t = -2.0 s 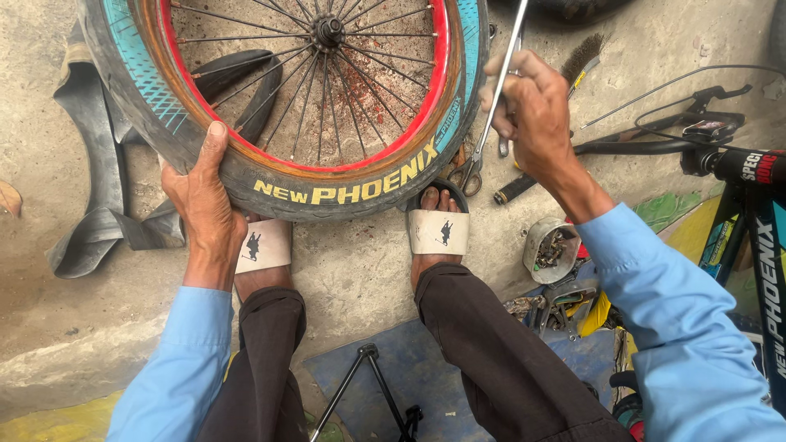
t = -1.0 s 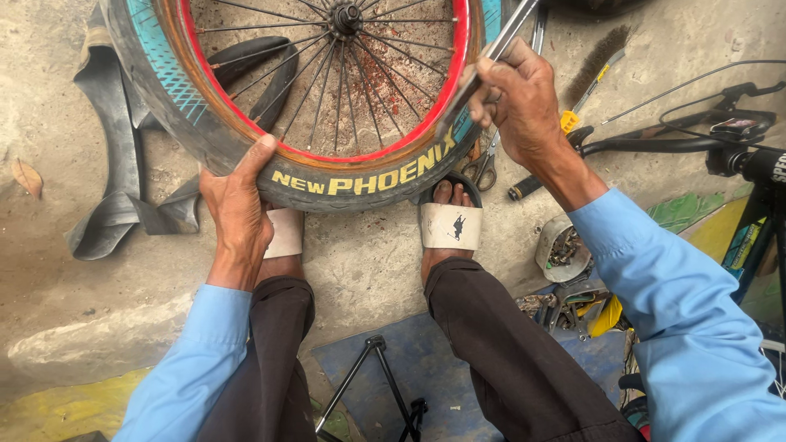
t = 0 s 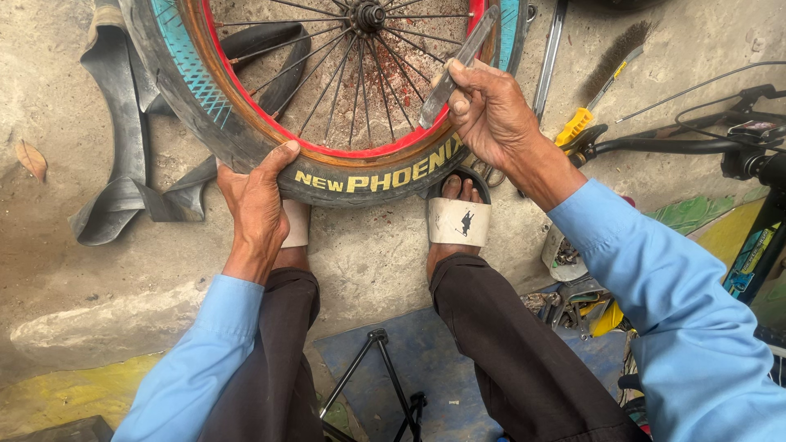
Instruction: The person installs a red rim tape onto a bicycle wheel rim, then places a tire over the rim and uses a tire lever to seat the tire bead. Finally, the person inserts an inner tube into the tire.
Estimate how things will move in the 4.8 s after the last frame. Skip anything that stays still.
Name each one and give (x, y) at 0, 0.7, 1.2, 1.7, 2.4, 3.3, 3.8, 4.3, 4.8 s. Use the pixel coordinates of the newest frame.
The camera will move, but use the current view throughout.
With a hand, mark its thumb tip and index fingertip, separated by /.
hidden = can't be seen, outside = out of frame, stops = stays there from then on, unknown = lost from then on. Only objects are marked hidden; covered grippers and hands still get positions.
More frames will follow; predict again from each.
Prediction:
bicycle wheel with red rim and New Phoenix tire: (366, 22) (368, 25) (369, 27) (366, 36) (365, 36) (362, 40) (361, 43) stops
metal tire lever: (459, 66) (462, 65) (456, 65) (407, 85) (389, 83) (370, 82) (375, 84) (370, 86) (368, 128)
left hand: (291, 148)/(253, 123) (292, 149)/(253, 126) (291, 150)/(250, 132) (292, 160)/(260, 140) (277, 152)/(282, 140) (288, 157)/(289, 143) (309, 173)/(301, 153) (308, 170)/(309, 156) (308, 172)/(300, 153)
right hand: (460, 63)/(456, 68) (468, 56)/(457, 53) (458, 59)/(457, 63) (387, 105)/(389, 98) (374, 105)/(373, 96) (361, 97)/(361, 84) (366, 96)/(368, 92) (359, 99)/(362, 98) (348, 151)/(344, 143)

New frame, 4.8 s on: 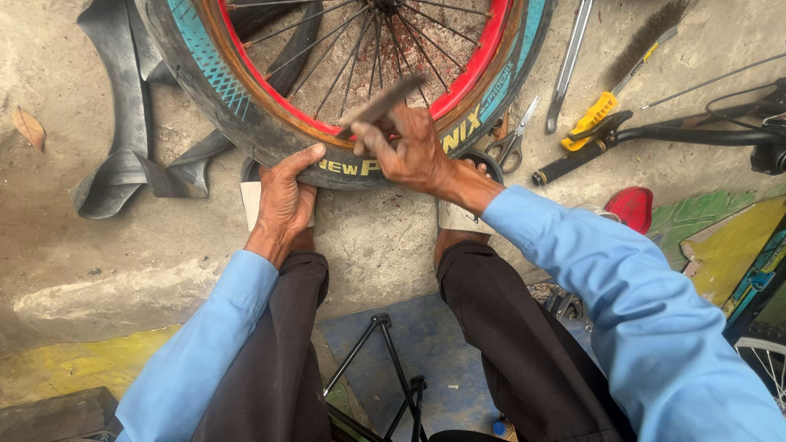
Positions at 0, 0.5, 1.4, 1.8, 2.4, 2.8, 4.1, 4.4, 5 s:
bicycle wheel with red rim and New Phoenix tire: (381, 12) (385, 16) (372, 28) (373, 30) (373, 31) (372, 32) (371, 35) stops
metal tire lever: (383, 104) (382, 186) (382, 205) (382, 201) (379, 182) (382, 173) (379, 166) (378, 162) (371, 169)
left hand: (317, 149)/(308, 128) (311, 147)/(304, 127) (288, 126)/(295, 117) (287, 123)/(284, 103) (284, 119)/(283, 100) (283, 118)/(284, 105) (279, 113)/(286, 101) (277, 110)/(283, 100) (271, 104)/(283, 95)
right hand: (361, 129)/(357, 120) (367, 180)/(357, 158) (380, 214)/(358, 205) (402, 207)/(351, 190) (402, 203)/(376, 170) (408, 192)/(401, 175) (407, 190)/(383, 152) (400, 184)/(378, 146) (389, 192)/(372, 151)

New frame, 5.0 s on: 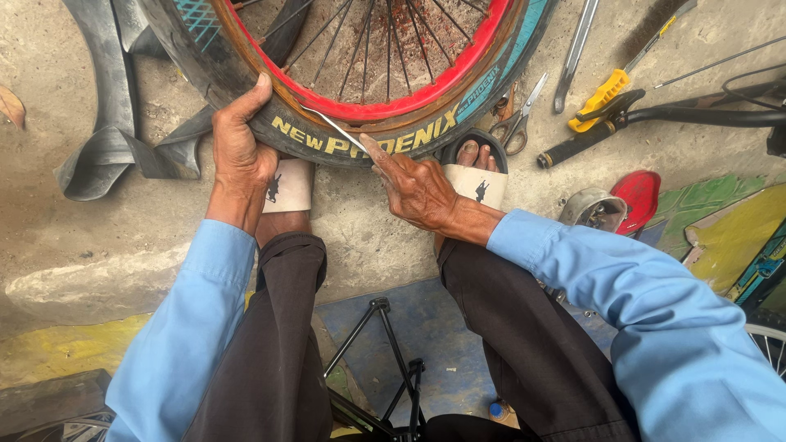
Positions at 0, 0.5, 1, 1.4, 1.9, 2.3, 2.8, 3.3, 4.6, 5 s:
metal tire lever: (367, 151) (368, 138) (373, 125) (425, 95) (433, 98) (426, 103) (409, 89) (401, 83) (389, 133) (394, 175)
left hand: (261, 80)/(274, 71) (256, 77)/(275, 72) (250, 72)/(269, 67) (244, 64)/(255, 55) (277, 95)/(212, 92) (273, 99)/(227, 75) (310, 123)/(301, 98) (310, 120)/(294, 94) (299, 114)/(293, 95) (294, 113)/(299, 100)
right hand: (387, 176)/(369, 132) (390, 162)/(368, 125) (399, 154)/(389, 117) (447, 109)/(439, 101) (451, 103)/(455, 92) (439, 104)/(442, 91) (418, 92)/(426, 69) (402, 91)/(413, 55) (413, 158)/(400, 131) (382, 173)/(384, 183)

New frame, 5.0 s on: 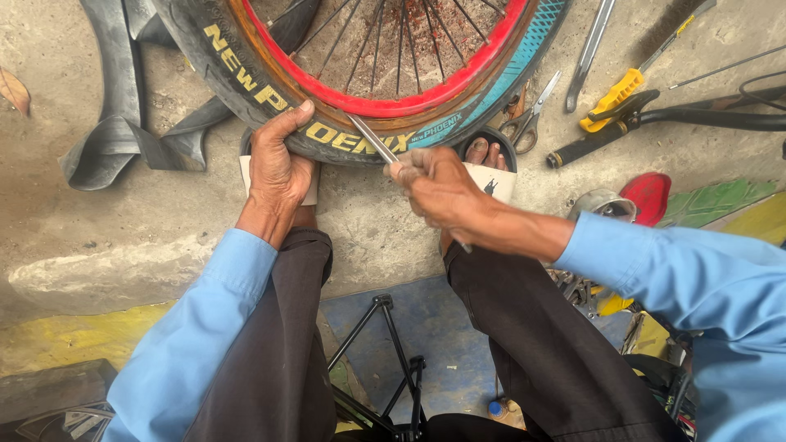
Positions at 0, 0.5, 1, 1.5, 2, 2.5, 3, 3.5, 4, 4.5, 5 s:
bicycle wheel with red rim and New Phoenix tire: (383, 12) (388, 14) (392, 12) (388, 10) outside outside outside outside outside outside outside
metal tire lever: (403, 172) (374, 178) (374, 168) (372, 167) (463, 133) (459, 115) (454, 113) (446, 119) (529, 84) (519, 74) (524, 47)
left hand: (304, 107)/(309, 94) (308, 111)/(308, 93) (303, 106)/(293, 75) (276, 83)/(277, 59) (269, 57)/(268, 47) (278, 48)/(263, 36) (271, 42)/(255, 34) (250, 33)/(250, 27) outside (253, 57)/(216, 48) (222, 26)/(174, 11)
right hand: (391, 169)/(393, 180) (364, 198)/(365, 203) (376, 195)/(381, 196) (381, 188)/(385, 181) (467, 156)/(480, 85) (452, 142)/(460, 65) (453, 146)/(459, 77) (445, 148)/(449, 80) (536, 111)/(553, 47) (528, 94)/(535, 44) (526, 69)/(540, 22)

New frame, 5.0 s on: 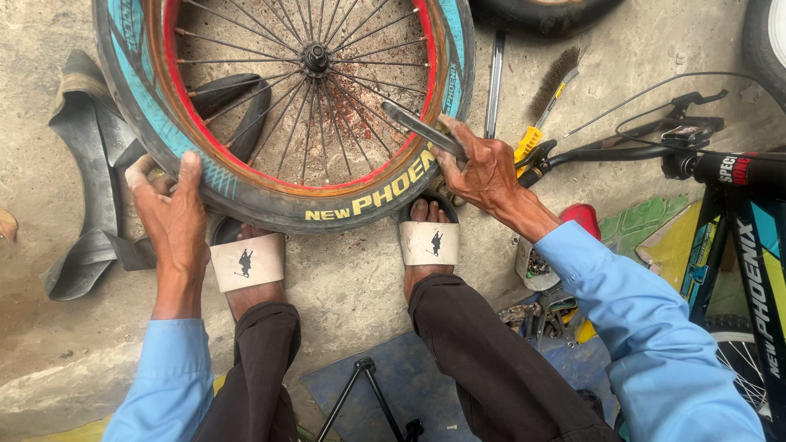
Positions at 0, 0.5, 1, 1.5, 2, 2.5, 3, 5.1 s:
bicycle wheel with red rim and New Phoenix tire: (316, 59) (310, 51) (318, 50) (326, 48) (333, 62) (332, 70) (316, 59) (327, 73)
metal tire lever: (432, 135) (502, 89) (514, 104) (496, 122) stops
inflated black inner tube: (543, 17) (543, 17) (543, 17) (543, 17) (551, 26) outside (343, 160) (346, 168)
left hand: (196, 158)/(157, 152) (207, 162)/(177, 162) (231, 180)/(193, 164) (232, 175)/(225, 180) (216, 171)/(214, 173) (234, 184)/(228, 182) (262, 199)/(263, 205) (181, 34)/(166, 16)
right hand: (441, 149)/(442, 115) (492, 114)/(500, 125) (498, 120)/(510, 133) (547, 50)/(576, 0) (536, 45)/(545, 26) outside (297, 182)/(300, 159) (485, 27)/(501, 27)

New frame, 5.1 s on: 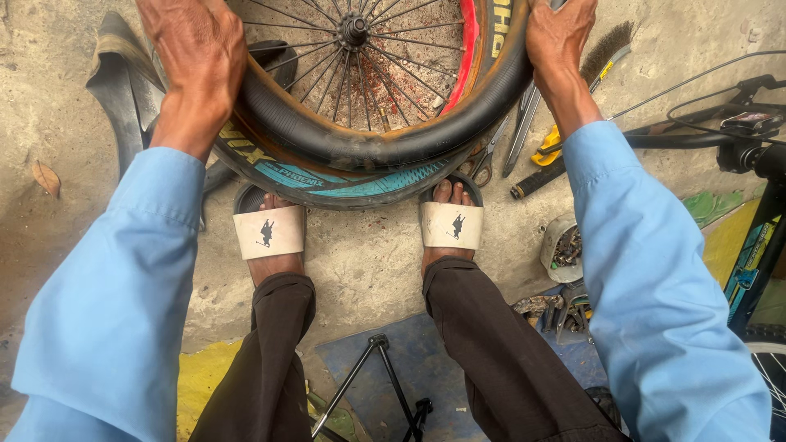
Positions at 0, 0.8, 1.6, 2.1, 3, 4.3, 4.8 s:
bicycle wheel with red rim and New Phoenix tire: (352, 32) (352, 32) (357, 50) (356, 51) (364, 58) (366, 64) (363, 51)
inflated black inner tube: (368, 147) (360, 193) (358, 197) (354, 204) (352, 214) stops
left hand: outside (257, 94)/(225, 63) (297, 210)/(303, 195) (191, 69)/(133, 13) (217, 81)/(121, 45) (216, 82)/(172, 37) (187, 35)/(150, 2)
right hand: outside (508, 47)/(528, 34) (489, 88)/(506, 89) (492, 97)/(506, 92) (490, 107)/(511, 98) (492, 103)/(509, 71) (510, 73)/(525, 71)

